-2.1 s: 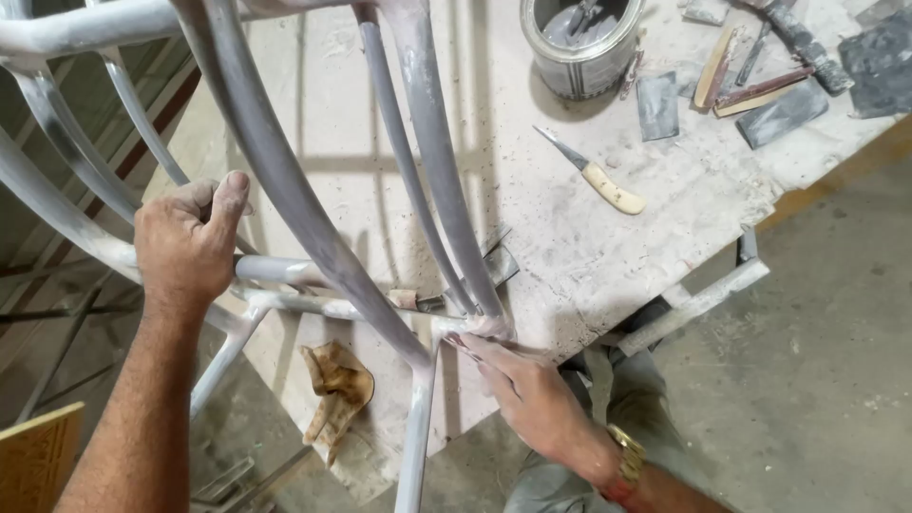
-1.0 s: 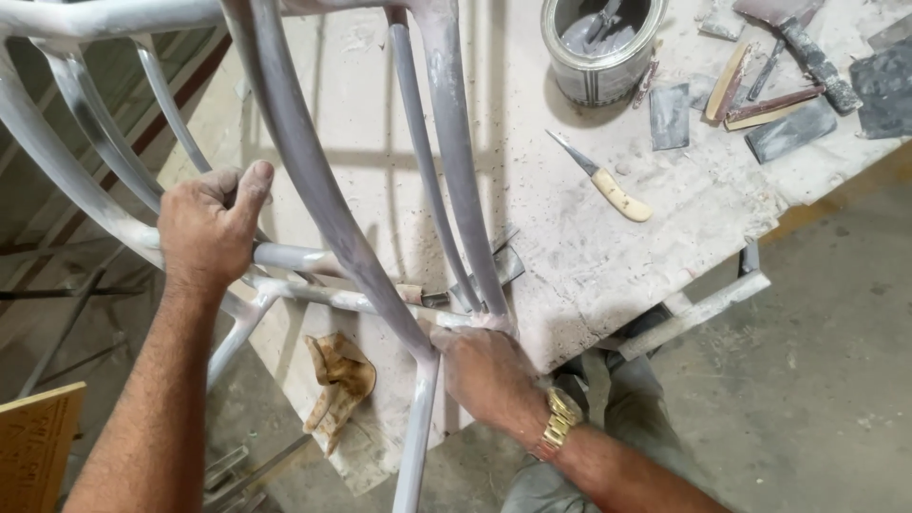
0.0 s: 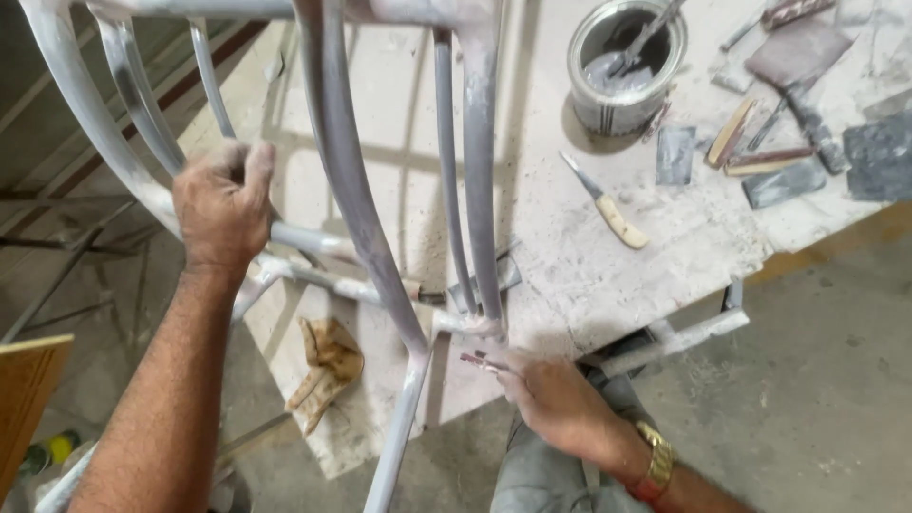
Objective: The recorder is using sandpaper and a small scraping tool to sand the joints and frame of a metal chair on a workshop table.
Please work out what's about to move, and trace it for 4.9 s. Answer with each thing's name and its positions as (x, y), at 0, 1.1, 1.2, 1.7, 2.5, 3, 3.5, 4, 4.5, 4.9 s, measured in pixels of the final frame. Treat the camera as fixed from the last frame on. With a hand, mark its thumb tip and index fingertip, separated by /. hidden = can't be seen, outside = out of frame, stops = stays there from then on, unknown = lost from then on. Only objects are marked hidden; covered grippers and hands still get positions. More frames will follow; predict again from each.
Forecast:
grey tubular metal chair frame: (351, 185) (338, 189) (339, 191) (320, 184) (335, 192) (324, 191) (323, 197) (336, 186) (325, 186) (331, 189)
small folded piece of reddish sandpaper: (482, 362) (471, 330) (470, 325) (447, 351) (449, 352) (443, 342) (443, 339) hidden hidden hidden
left hand: (264, 147)/(259, 183) (424, 387)/(429, 337) (421, 383)/(431, 369) (433, 376)/(422, 350) (430, 369)/(413, 331) (411, 353)/(422, 329) (419, 345)/(431, 341) (420, 351)/(427, 339) (412, 351)/(417, 334) (413, 347)/(419, 347)
right hand: (500, 370)/(493, 348) (485, 347)/(474, 318) (480, 344)/(471, 317) (457, 367)/(446, 337) (476, 383)/(456, 357) (462, 349)/(458, 346) (454, 354)/(446, 330) (455, 357)/(445, 333) (455, 358)/(438, 338) (451, 360)/(442, 329)

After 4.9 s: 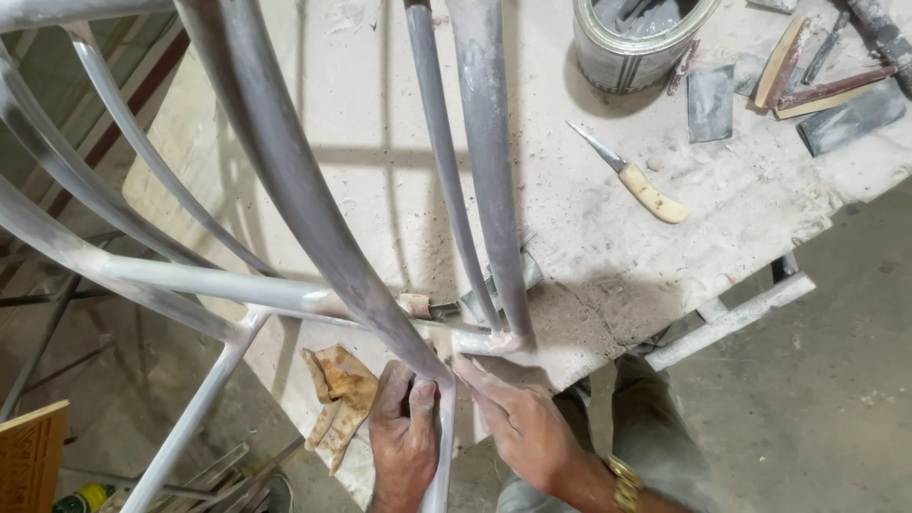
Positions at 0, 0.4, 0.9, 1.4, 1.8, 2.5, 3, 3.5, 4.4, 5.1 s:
grey tubular metal chair frame: (302, 207) (303, 202) (314, 204) (319, 208) (293, 207) (313, 213) (302, 213) (273, 218) (278, 216) (246, 220)
small folded piece of reddish sandpaper: hidden hidden hidden (477, 402) (492, 367) (444, 357) (447, 364) (439, 363) (438, 355) (452, 359)
left hand: (428, 375)/(434, 372) (429, 379)/(434, 371) (430, 380)/(437, 370) (425, 379)/(434, 354) (416, 377)/(422, 375) (422, 375)/(424, 368) (424, 377)/(424, 366) (417, 381)/(419, 363) (422, 379)/(425, 366) (408, 379)/(400, 357)
right hand: (474, 386)/(457, 350) (467, 373)/(449, 346) (454, 365)/(442, 347) (509, 398)/(484, 363) (497, 387)/(486, 356) (465, 383)/(455, 351) (456, 379)/(445, 346) (462, 390)/(446, 351) (464, 382)/(451, 351) (461, 349)/(437, 343)

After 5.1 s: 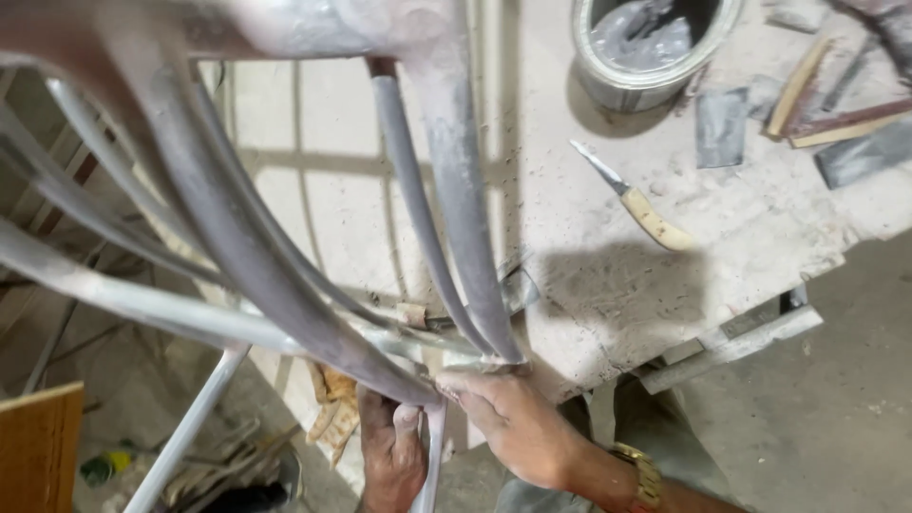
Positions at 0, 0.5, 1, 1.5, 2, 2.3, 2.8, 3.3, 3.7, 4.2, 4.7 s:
grey tubular metal chair frame: (239, 249) (216, 268) (222, 263) (224, 272) (249, 262) (254, 262) (265, 262) (259, 265) (261, 256) (266, 253) (199, 250)
small folded piece of reddish sandpaper: (445, 389) (447, 389) (441, 372) (448, 383) (448, 386) (446, 387) (442, 390) (437, 393) (466, 390) (503, 387) (474, 387)
left hand: (403, 405)/(397, 378) (408, 404)/(405, 385) (410, 404)/(407, 382) (414, 404)/(416, 390) (414, 397)/(418, 384) (410, 399)/(413, 384) (413, 405)/(420, 393) (406, 403)/(413, 381) (413, 400)/(415, 381) (402, 409)/(430, 376) (381, 366)/(401, 375)
right hand: (453, 381)/(431, 370) (459, 393)/(452, 396) (458, 390)/(443, 385) (458, 391)/(445, 380) (455, 394)/(454, 397) (443, 384)/(439, 378) (450, 369)/(443, 376) (462, 409)/(446, 414) (453, 401)/(446, 402) (523, 407)/(496, 369) (491, 411)/(471, 379)

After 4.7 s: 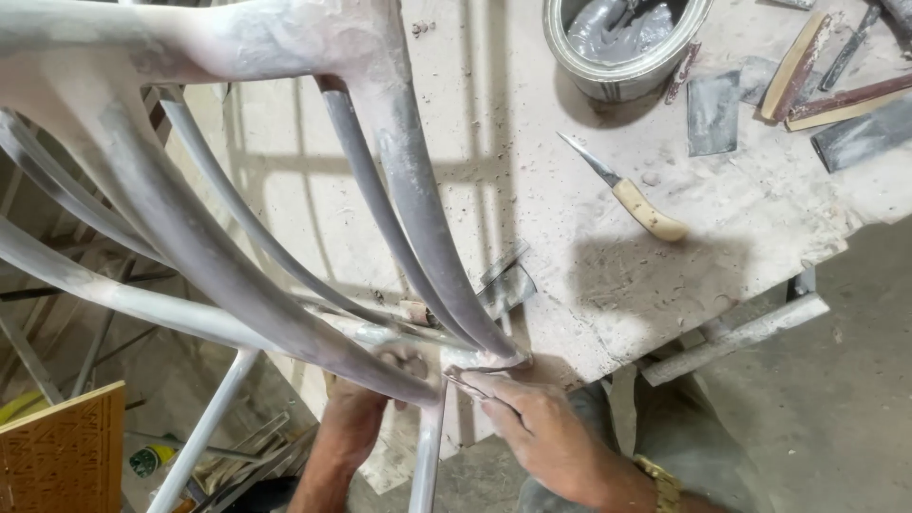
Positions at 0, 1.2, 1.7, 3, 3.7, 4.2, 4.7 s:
grey tubular metal chair frame: (211, 256) (224, 265) (218, 268) (232, 267) (246, 262) (255, 263) (254, 260)
small folded piece of reddish sandpaper: (467, 383) (426, 377) (438, 386) hidden hidden hidden hidden
left hand: (381, 361)/(401, 369) (447, 434)/(434, 396) (445, 434)/(432, 398) (441, 436)/(425, 404) (441, 433)/(424, 393) (444, 433)/(426, 396) (444, 435)/(426, 403)
right hand: (482, 406)/(466, 375) (446, 392)/(437, 388) (465, 396)/(436, 368) (444, 394)/(437, 409) (453, 395)/(443, 393) (461, 394)/(444, 382) (463, 389)/(453, 400)

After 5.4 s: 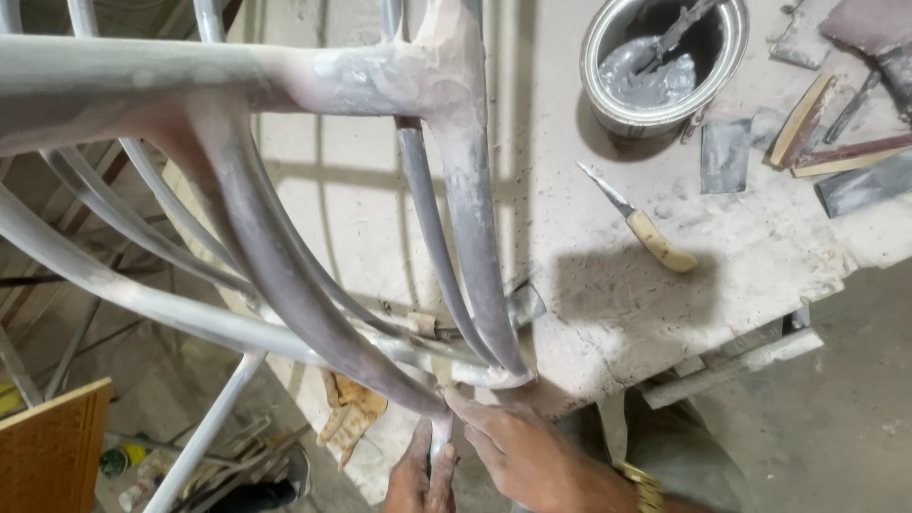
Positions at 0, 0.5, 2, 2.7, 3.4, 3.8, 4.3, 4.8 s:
grey tubular metal chair frame: (278, 268) (278, 253) (296, 257) (286, 255) (241, 268) (216, 283) (200, 283) (214, 270)
small folded piece of reddish sandpaper: hidden hidden hidden hidden (521, 410) (486, 402) (462, 397) (467, 396)
left hand: (451, 433)/(437, 395) (450, 434)/(438, 393) (454, 442)/(444, 403) (451, 439)/(438, 397) (444, 418)/(434, 399) (440, 426)/(431, 405) (427, 424)/(425, 401) (413, 414)/(413, 378)
right hand: (462, 411)/(444, 380) (463, 417)/(448, 382) (462, 414)/(443, 370) (455, 407)/(451, 413) (546, 430)/(510, 397) (513, 424)/(488, 391) (486, 429)/(464, 391) (495, 434)/(480, 398)

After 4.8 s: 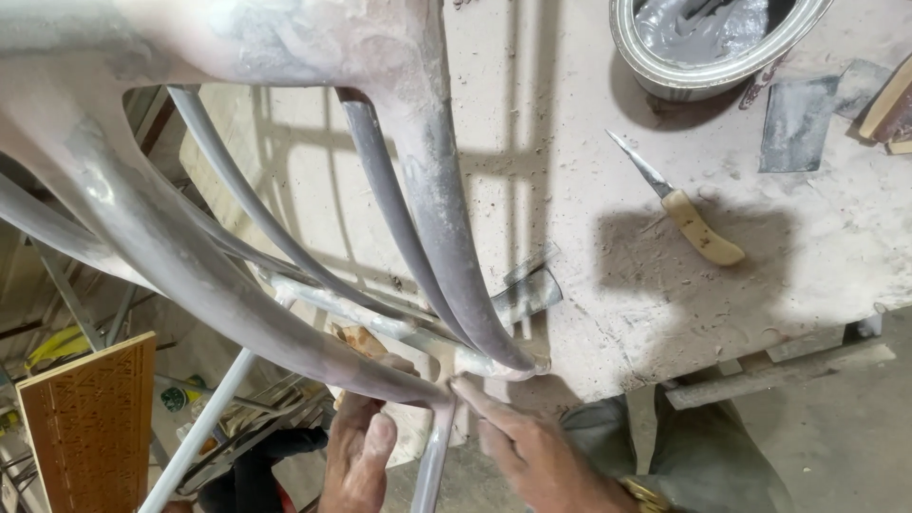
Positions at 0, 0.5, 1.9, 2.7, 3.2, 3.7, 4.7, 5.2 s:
grey tubular metal chair frame: (182, 264) (193, 272) (223, 257) (282, 227) (252, 241) (232, 233) (187, 255) (186, 247)
small folded piece of reddish sandpaper: (459, 389) (439, 393) (432, 381) (501, 400) (466, 398) (440, 390) stops
left hand: (389, 415)/(401, 371) (382, 410)/(408, 389) (419, 421)/(451, 405) (439, 422)/(433, 373) (403, 432)/(409, 383) (427, 419)/(420, 394) (395, 404)/(422, 383) (419, 395)/(431, 385)
right hand: (485, 431)/(473, 390) (456, 438)/(450, 389) (439, 423)/(438, 371) (518, 434)/(504, 386) (484, 431)/(471, 389) (454, 424)/(438, 375) (462, 411)/(454, 378) (457, 408)/(444, 377)

